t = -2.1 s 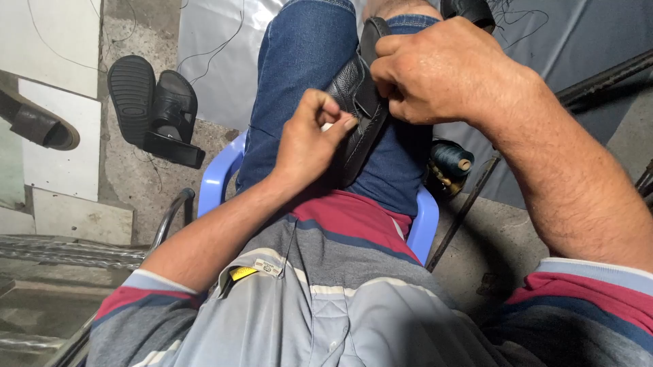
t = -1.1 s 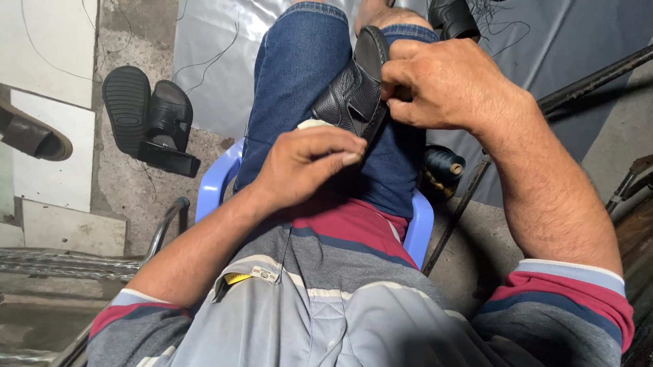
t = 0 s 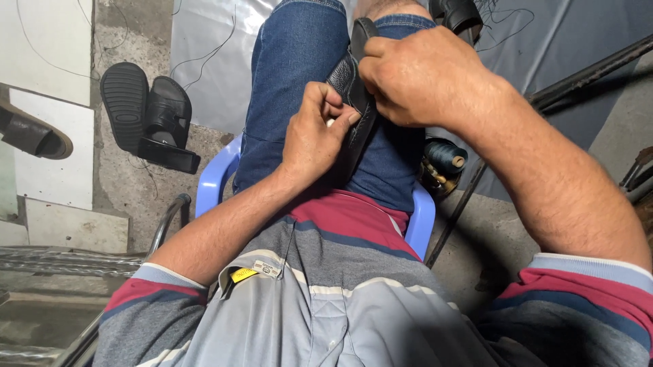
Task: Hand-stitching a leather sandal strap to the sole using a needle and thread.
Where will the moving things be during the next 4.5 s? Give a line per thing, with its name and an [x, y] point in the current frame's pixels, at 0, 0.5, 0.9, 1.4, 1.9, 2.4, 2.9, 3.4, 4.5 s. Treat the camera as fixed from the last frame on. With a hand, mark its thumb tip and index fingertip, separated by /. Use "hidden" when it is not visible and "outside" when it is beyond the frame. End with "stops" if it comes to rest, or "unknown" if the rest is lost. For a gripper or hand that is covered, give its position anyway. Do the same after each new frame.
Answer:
dark stitching thread: [289, 234] [262, 143] [261, 142] [259, 143] [253, 145] [255, 148] [261, 144] [263, 145] hidden
left hand: [354, 115]/[335, 105] [343, 124]/[330, 120] [347, 120]/[329, 113] [352, 127]/[338, 122] [341, 132]/[328, 129] [344, 133]/[337, 132] [345, 125]/[332, 117] [349, 118]/[334, 108] [351, 122]/[338, 117]
right hand: [378, 94]/[387, 83] [377, 97]/[387, 86] [367, 94]/[371, 79] [377, 99]/[380, 84] [384, 101]/[388, 86] [384, 101]/[389, 86] [384, 100]/[390, 84] [368, 91]/[394, 84] [356, 82]/[380, 68]

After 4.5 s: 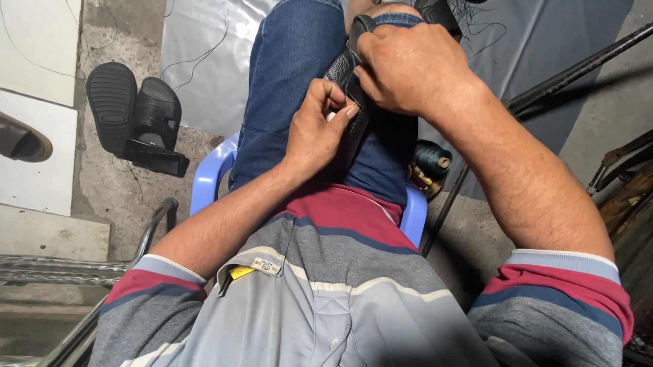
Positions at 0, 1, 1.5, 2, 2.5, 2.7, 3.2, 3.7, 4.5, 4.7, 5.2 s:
black leather sandal: [353, 92] [362, 85] [371, 72] [363, 78] [357, 87] [349, 92] [352, 93] [345, 96] [371, 104] [371, 98] [368, 96]
brass-handled stitching awl: hidden hidden [421, 99] [453, 85] [425, 106] [414, 102] [414, 92] [409, 100] [399, 97] [397, 97] [390, 95]
dark stitching thread: hidden [403, 83] [381, 88] [374, 102] [387, 89] [377, 89] [380, 82] [375, 88] hidden hidden hidden
left hand: [353, 110]/[340, 104] [379, 113]/[372, 72] [366, 87]/[371, 79] [355, 120]/[357, 114] [337, 114]/[338, 86] [328, 120]/[325, 115] [342, 141]/[328, 109] [317, 128]/[323, 120] [356, 135]/[370, 66] [349, 117]/[372, 57] [350, 112]/[372, 57]
right hand: [358, 70]/[380, 59] [447, 97]/[422, 57] [390, 100]/[388, 95] [420, 87]/[417, 87] [398, 101]/[406, 71] [387, 94]/[389, 91] [390, 80]/[390, 77] [383, 91]/[383, 86] [414, 99]/[411, 76] [432, 112]/[417, 91] [402, 108]/[394, 90]

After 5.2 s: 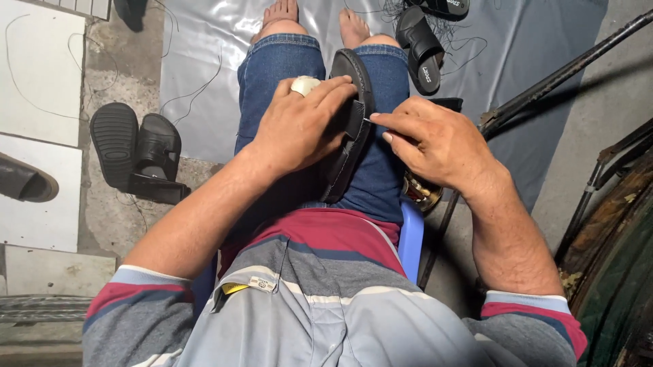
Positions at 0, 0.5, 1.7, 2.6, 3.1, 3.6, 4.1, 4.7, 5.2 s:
black leather sandal: [352, 122] [352, 120] [353, 119] [349, 117] [337, 124] [334, 129] [340, 125] [339, 125] [345, 121]
dark stitching thread: hidden hidden hidden hidden hidden hidden [291, 258] [257, 174] [380, 114]
left hand: [337, 138]/[352, 87] [344, 127]/[345, 127] [345, 127]/[345, 129] [347, 128]/[352, 127] [299, 156]/[310, 142] [330, 185]/[334, 185] [330, 148]/[335, 139] [341, 142]/[325, 138] [334, 143]/[324, 139]
right hand: [384, 133]/[375, 117] [394, 132]/[377, 116] [391, 128]/[373, 114] [365, 106]/[366, 96] [375, 116]/[375, 111] [363, 116]/[368, 116] [371, 120]/[368, 117] [356, 117]/[367, 117] [419, 113]/[386, 95]

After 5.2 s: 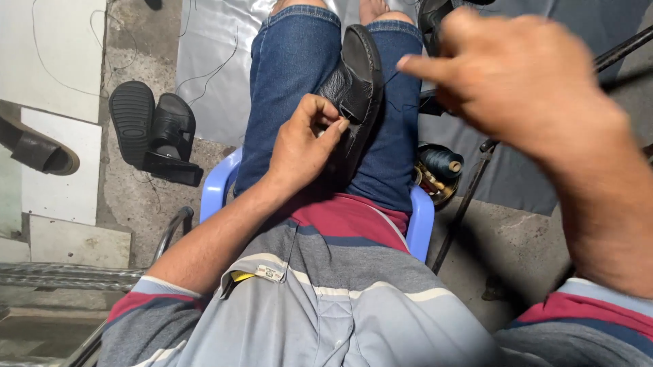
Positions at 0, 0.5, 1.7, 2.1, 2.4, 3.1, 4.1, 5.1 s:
black leather sandal: [356, 100] [364, 82] [352, 104] [349, 99] [352, 103] [345, 104] [364, 94] [370, 89]
brass-handled stitching awl: hidden [436, 104] [476, 99] [438, 88] [433, 99] [407, 109] [409, 120] [421, 131]
dark stitching thread: [393, 92] [394, 98] [405, 97] [393, 97] [394, 94] [402, 91] [376, 112] [389, 118]
left hand: [343, 123]/[333, 118] [378, 108]/[382, 98] [330, 147]/[331, 142] [314, 209]/[338, 224] [336, 149]/[325, 120] [324, 136]/[329, 120] [368, 105]/[349, 99] [379, 85]/[376, 73]
right hand: [434, 91]/[400, 72] [400, 128]/[395, 56] [464, 92]/[466, 49] [410, 82]/[407, 84] [406, 101]/[409, 73] [383, 97]/[381, 98] [391, 103]/[388, 105] [407, 109]/[404, 111]

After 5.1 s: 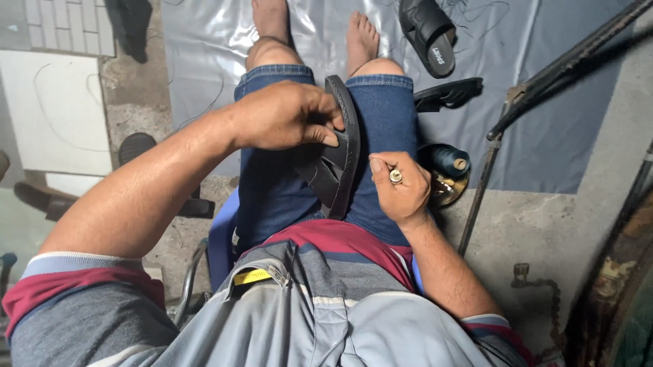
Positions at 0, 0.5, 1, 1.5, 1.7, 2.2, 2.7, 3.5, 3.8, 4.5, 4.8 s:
black leather sandal: [333, 151] [325, 168] [319, 159] [312, 159] [312, 159] [312, 159] [312, 159] [318, 149] stops
brass-handled stitching awl: [395, 176] [388, 180] [384, 174] [380, 173] [381, 174] [384, 174] [402, 203] [400, 208] [350, 156] [338, 147] [339, 148]
dark stitching thread: [365, 158] [357, 156] [358, 153] [357, 153] [314, 115] [294, 112] [262, 127] [370, 186] [228, 143] hidden hidden
left hand: [342, 144]/[339, 129] [319, 147]/[316, 140] [313, 131]/[318, 121] [296, 99]/[309, 83] [281, 111]/[280, 105] [245, 95]/[242, 92] [135, 150]/[123, 134] [335, 173]/[310, 109] [333, 173]/[315, 108] stops
right hand: [377, 157]/[375, 157] [371, 167]/[369, 164] [364, 161]/[364, 158] [362, 158]/[361, 157] [363, 158]/[362, 157] [366, 159]/[365, 157] [379, 205]/[378, 203] [415, 214]/[390, 198] [375, 161]/[350, 154] [369, 151]/[339, 142] [368, 154]/[341, 142]

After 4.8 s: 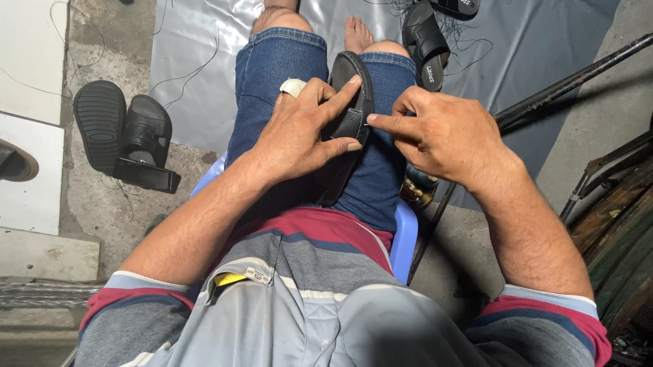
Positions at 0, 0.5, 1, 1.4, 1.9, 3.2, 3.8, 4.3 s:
brass-handled stitching awl: [369, 124] [369, 124] [368, 124] [367, 123] hidden [385, 142] [383, 137] [388, 146]
left hand: [356, 147]/[356, 81] [366, 147]/[363, 78] [367, 144]/[362, 75] [361, 144]/[353, 76] [365, 147]/[355, 88] [363, 119]/[373, 111] [351, 110]/[337, 95] [350, 128]/[377, 94]
right hand: [396, 136]/[373, 119] [387, 131]/[376, 117] [374, 122]/[371, 116] [371, 131]/[372, 119] [377, 139]/[374, 117] [374, 134]/[380, 119] [368, 126]/[375, 114] [372, 134]/[380, 118]

